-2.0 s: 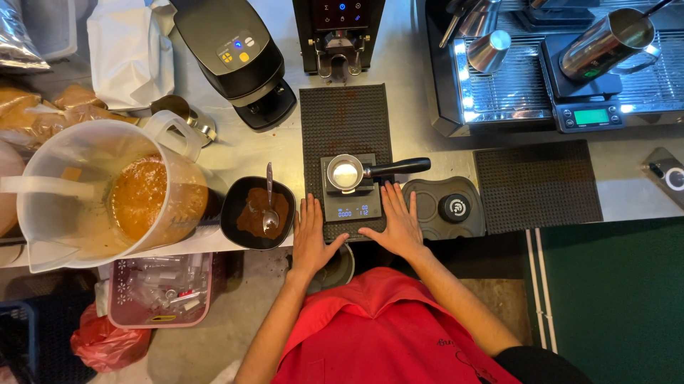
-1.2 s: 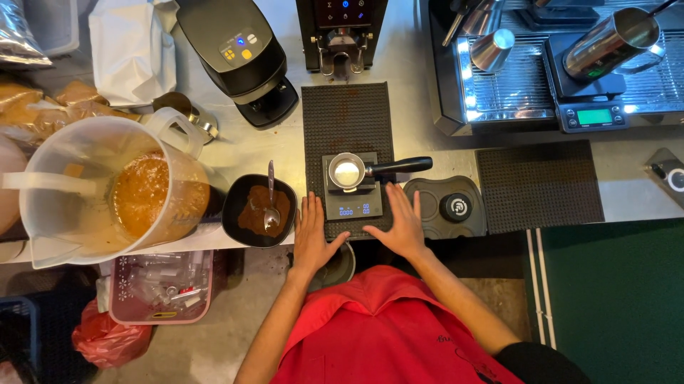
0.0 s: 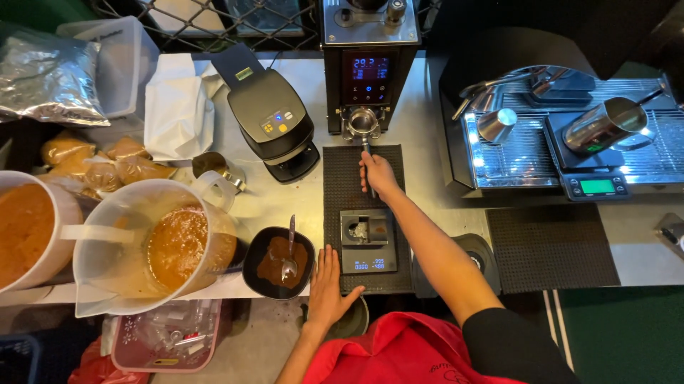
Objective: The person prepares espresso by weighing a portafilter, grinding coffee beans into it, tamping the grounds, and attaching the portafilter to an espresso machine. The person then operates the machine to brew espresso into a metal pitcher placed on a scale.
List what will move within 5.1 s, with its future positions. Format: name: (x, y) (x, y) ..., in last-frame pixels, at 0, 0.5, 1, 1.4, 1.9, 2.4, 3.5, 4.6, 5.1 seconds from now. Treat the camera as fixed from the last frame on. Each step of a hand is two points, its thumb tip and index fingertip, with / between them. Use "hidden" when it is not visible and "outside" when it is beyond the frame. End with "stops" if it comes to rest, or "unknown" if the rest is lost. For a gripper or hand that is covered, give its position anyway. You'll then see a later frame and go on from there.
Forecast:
left hand: (364, 285)/(334, 250) (368, 293)/(333, 248) (387, 273)/(341, 228) (367, 300)/(362, 284) (437, 307)/(442, 303) (585, 351)/(591, 349) (563, 280)/(564, 271) (576, 262)/(574, 261) (576, 264)/(575, 262)
right hand: (365, 153)/(362, 167) (410, 201)/(405, 194) (397, 232)/(392, 218) (414, 265)/(412, 253) (468, 311)/(464, 304) (608, 370)/(597, 358) (582, 245)/(579, 235) (580, 244)/(577, 230) (581, 244)/(577, 229)

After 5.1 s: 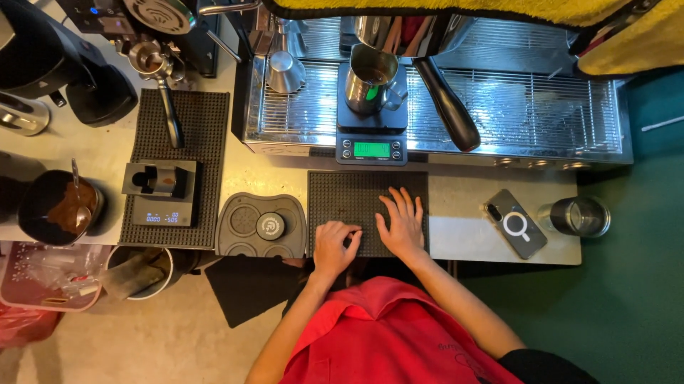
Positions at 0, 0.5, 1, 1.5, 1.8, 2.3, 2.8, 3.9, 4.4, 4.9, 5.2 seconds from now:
left hand: (359, 233)/(359, 230) (355, 238)/(357, 220) (353, 220)/(344, 192) (354, 211)/(343, 186) (363, 220)/(347, 184) (361, 215)/(343, 180) (359, 213)/(345, 182) (358, 213)/(345, 183) (357, 211)/(340, 177) stops
right hand: (378, 213)/(380, 199) (371, 210)/(379, 197) (370, 210)/(381, 193) (373, 206)/(390, 179) (368, 211)/(387, 178) (365, 212)/(380, 182) stops

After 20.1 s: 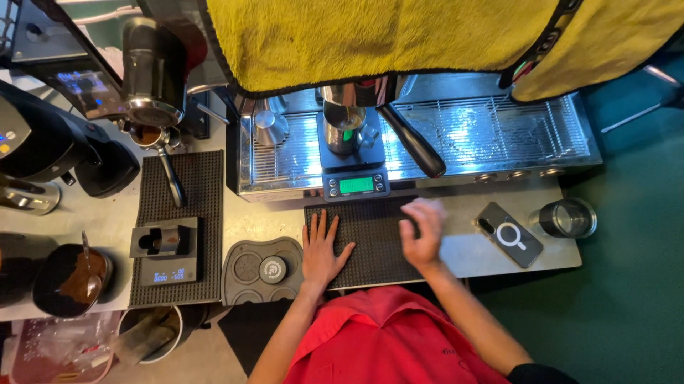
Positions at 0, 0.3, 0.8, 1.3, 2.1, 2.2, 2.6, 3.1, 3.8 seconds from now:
second portafilter with black handle: (407, 135) (407, 135) (407, 135) (407, 135) (407, 135) (407, 135) (407, 135) (409, 134) (298, 123)
black scale with green display: (354, 167) (354, 167) (354, 167) (354, 167) (399, 161) (410, 159) (428, 156) stops
stainless steel pitcher: (343, 130) (343, 130) (343, 130) (343, 130) (397, 117) (411, 113) (429, 110) stops
left hand: (354, 241)/(337, 215) (353, 240)/(337, 213) (352, 242)/(336, 217) (329, 222)/(311, 203) (377, 196)/(363, 174) (389, 194)/(375, 172) (393, 200)/(385, 180) (347, 245)/(345, 224) (347, 247)/(344, 227)
right hand: (402, 221)/(403, 209) (495, 142)/(529, 100) (509, 98)/(565, 16) (402, 201)/(400, 199) (430, 182)/(433, 163) (443, 179)/(445, 161) (481, 173)/(479, 162) (391, 120)/(389, 131) (299, 109)/(310, 101)

